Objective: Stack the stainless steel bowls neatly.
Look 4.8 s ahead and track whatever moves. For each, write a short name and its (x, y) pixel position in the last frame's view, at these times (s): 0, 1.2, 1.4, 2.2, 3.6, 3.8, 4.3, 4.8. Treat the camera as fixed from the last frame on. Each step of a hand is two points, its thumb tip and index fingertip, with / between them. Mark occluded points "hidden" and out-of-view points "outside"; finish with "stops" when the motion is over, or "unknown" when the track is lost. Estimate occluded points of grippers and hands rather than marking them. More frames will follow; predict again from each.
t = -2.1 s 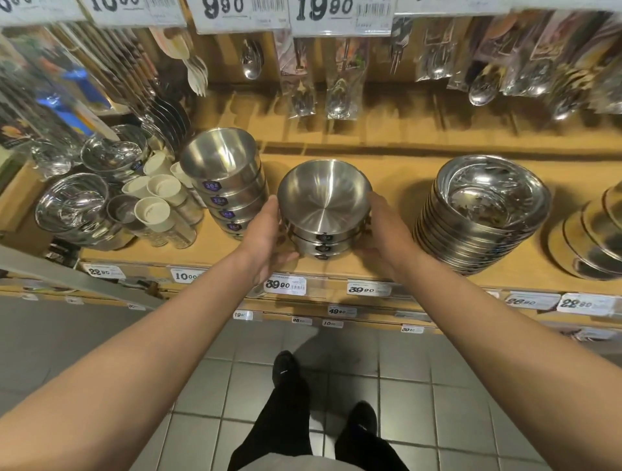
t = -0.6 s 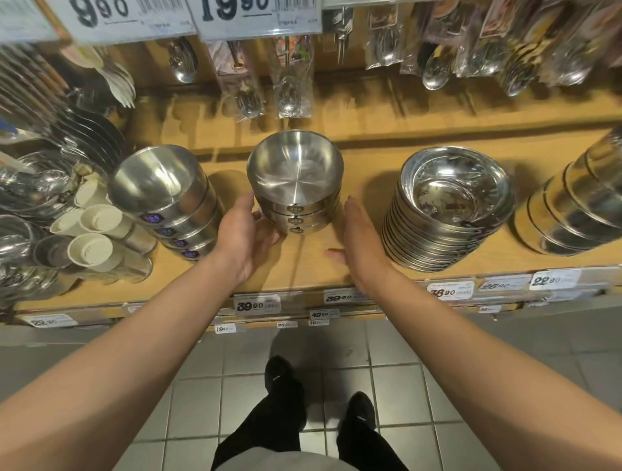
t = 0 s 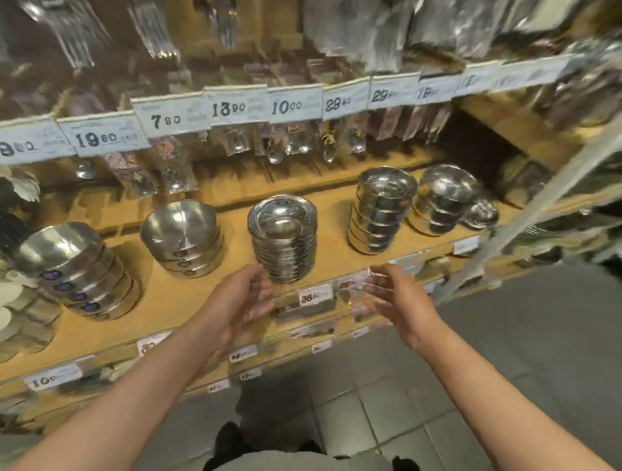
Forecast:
tall stack of shallow rimmed steel bowls: (284, 237) (284, 237) (284, 237) (296, 201) (302, 183) stops
stack of five polished steel bowls: (380, 209) (380, 209) (380, 209) (380, 209) (387, 207) (381, 206) (332, 217) (293, 229)
left hand: (262, 269)/(271, 279) (248, 295)/(254, 300) (240, 284)/(251, 290) (268, 204)/(280, 208) (364, 216)/(381, 212) (357, 217)/(372, 215) (314, 231)/(330, 227) (273, 242)/(285, 242)
right hand: (380, 269)/(366, 271) (371, 284)/(356, 287) (356, 268)/(344, 272) (325, 198)/(311, 199) (412, 200)/(396, 204) (404, 201)/(394, 201) (358, 214)/(349, 216) (317, 220)/(309, 229)

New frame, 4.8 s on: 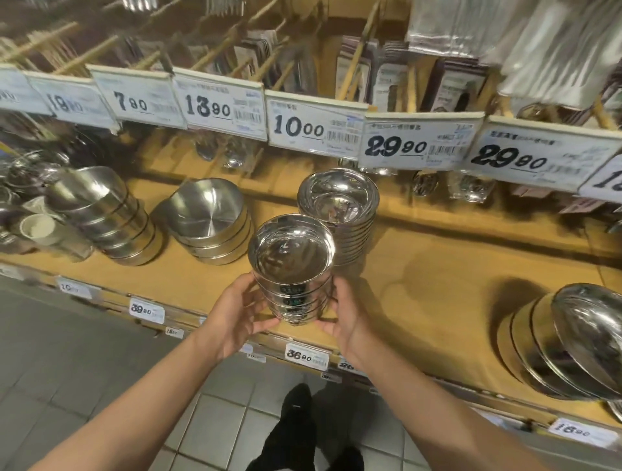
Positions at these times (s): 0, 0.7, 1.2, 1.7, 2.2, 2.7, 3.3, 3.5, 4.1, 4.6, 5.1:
stack of five polished steel bowls: (293, 268) (263, 260) stops
stack of three polished steel bowls: (566, 342) (566, 342) (566, 342) (586, 346) (511, 282) (471, 241) (489, 233) stops
left hand: (261, 275)/(276, 280) (230, 274)/(246, 278) (350, 358)/(367, 362) (541, 310)/(544, 321) (475, 264)/(490, 278) (425, 236)/(429, 227) (425, 262)/(420, 251) (377, 275)/(377, 270) (355, 258)/(320, 239) (367, 275)/(348, 241) (312, 231)/(322, 223)
right hand: (328, 271)/(314, 276) (330, 272)/(329, 276) (545, 412)/(512, 393) outside (566, 296)/(542, 290) (517, 245)/(493, 242) (513, 284)/(487, 289) (451, 271)/(434, 274) (375, 218)/(354, 217) (390, 220)/(374, 223) (376, 209)/(363, 214)

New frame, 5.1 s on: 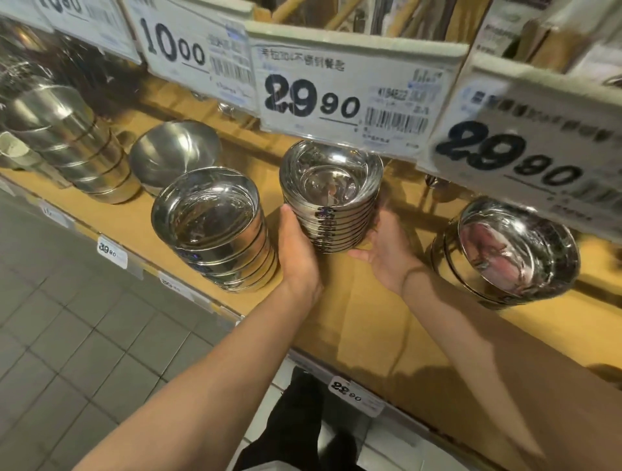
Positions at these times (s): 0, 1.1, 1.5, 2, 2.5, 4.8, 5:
tall stack of shallow rimmed steel bowls: (330, 196) (461, 389) (543, 429) (542, 425) (536, 411) (535, 382) (535, 382)
stack of three polished steel bowls: (505, 253) (505, 253) (505, 253) (505, 253) (505, 253) (391, 225) (384, 229)
left hand: (287, 205)/(306, 197) (391, 373)/(411, 373) (464, 382)/(477, 389) (479, 358)/(488, 364) (480, 358)/(492, 367) (344, 211)/(368, 220) (351, 255)/(371, 272)
right hand: (372, 193)/(354, 196) (514, 390)/(476, 379) (621, 444)/(571, 412) (614, 423)/(584, 416) (621, 420)/(572, 386) (486, 219)/(466, 225) (531, 233)/(502, 236)

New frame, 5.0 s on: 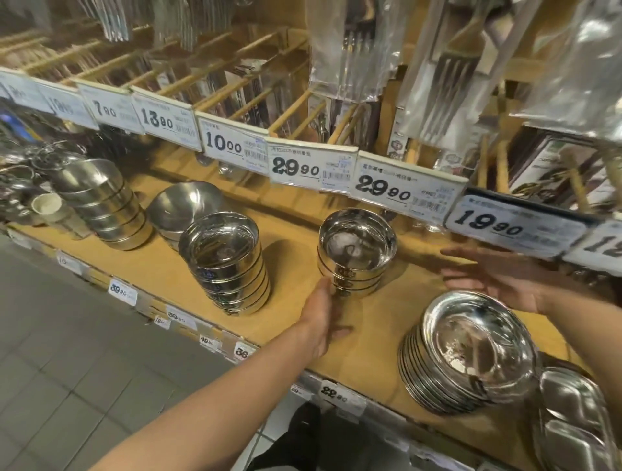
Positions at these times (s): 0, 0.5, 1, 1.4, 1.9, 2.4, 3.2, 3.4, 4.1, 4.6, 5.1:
tall stack of shallow rimmed steel bowls: (468, 353) (470, 360) (483, 368) (482, 370) (489, 373) (481, 373) (475, 359) (475, 360) (486, 357) stops
left hand: (330, 275)/(347, 287) (426, 313)/(441, 339) (433, 314)/(456, 346) (436, 321)/(455, 344) (460, 311)/(485, 326) (445, 316)/(463, 312) (420, 311)/(414, 314) (438, 323)/(448, 344) (309, 352)/(315, 347) outside outside
right hand: (457, 250)/(441, 254) (539, 348)/(494, 355) (551, 358)/(510, 354) (549, 365)/(523, 352) (558, 362)/(527, 347) (542, 363)/(527, 350) (555, 365)/(527, 367) (545, 366)/(508, 368) (547, 444)/(515, 432) (218, 384)/(210, 378) (114, 302)/(116, 304)

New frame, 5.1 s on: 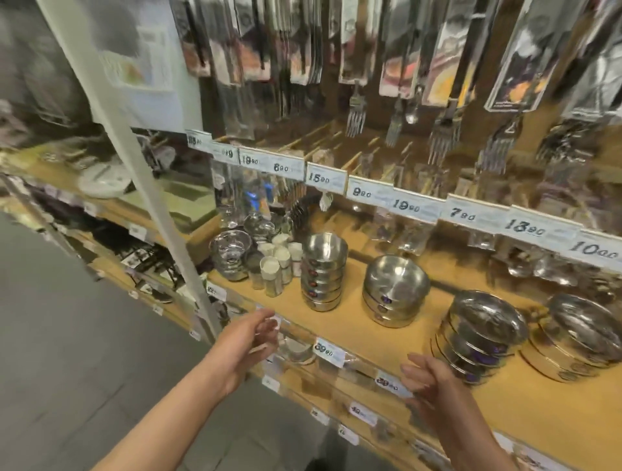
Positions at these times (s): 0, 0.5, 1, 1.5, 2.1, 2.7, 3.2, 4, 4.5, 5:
stack of five brushed steel bowls: (324, 270) (324, 270) (324, 266) (324, 265) (334, 257) (421, 334) (563, 452) outside outside (615, 403)
left hand: (272, 312)/(277, 322) (284, 251)/(294, 259) (300, 235)/(317, 252) (307, 227)/(326, 248) (316, 219)/(334, 245) (406, 272)/(429, 316) (556, 374)/(582, 443) (602, 351)/outside (607, 367)/(607, 386) (590, 374)/(590, 385)
right hand: (417, 356)/(404, 358) (354, 270)/(348, 279) (352, 242)/(340, 250) (349, 244)/(331, 247) (356, 231)/(345, 241) (483, 324)/(434, 311) outside/(586, 431) outside outside outside

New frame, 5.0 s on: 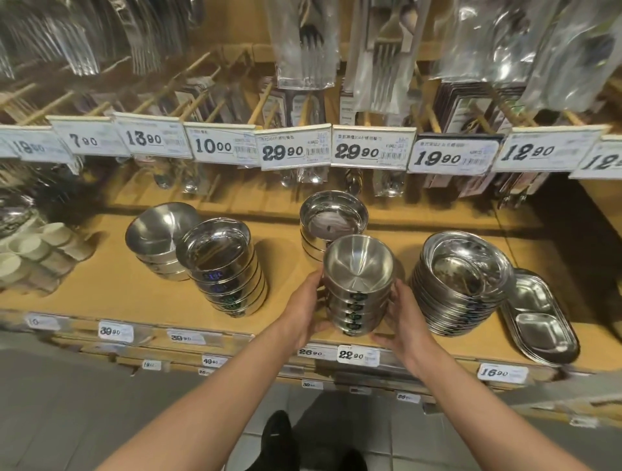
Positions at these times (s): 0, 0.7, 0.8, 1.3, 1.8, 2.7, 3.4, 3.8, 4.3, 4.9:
stack of three wide brushed steel bowls: (160, 238) (160, 238) (160, 238) (160, 238) (160, 238) (160, 238) (160, 238) (161, 234) (158, 251) (145, 278)
stack of five polished steel bowls: (223, 265) (223, 265) (223, 265) (218, 265) (239, 273) (261, 274) (273, 275) stops
left hand: (324, 268)/(336, 275) (244, 316)/(255, 317) (218, 316)/(228, 317) (188, 241)/(215, 256) (208, 250)/(231, 256) (213, 250)/(237, 259) (106, 263)/(118, 270) (130, 221)/(138, 228) (122, 228)/(143, 236) (115, 259)/(124, 270)
right hand: (394, 279)/(376, 281) (335, 334)/(322, 345) (309, 321)/(299, 328) (251, 253)/(246, 257) (270, 266)/(255, 272) (292, 279)/(282, 282) (190, 278)/(187, 282) (182, 228)/(163, 230) (187, 250)/(169, 245) (173, 272)/(156, 274)

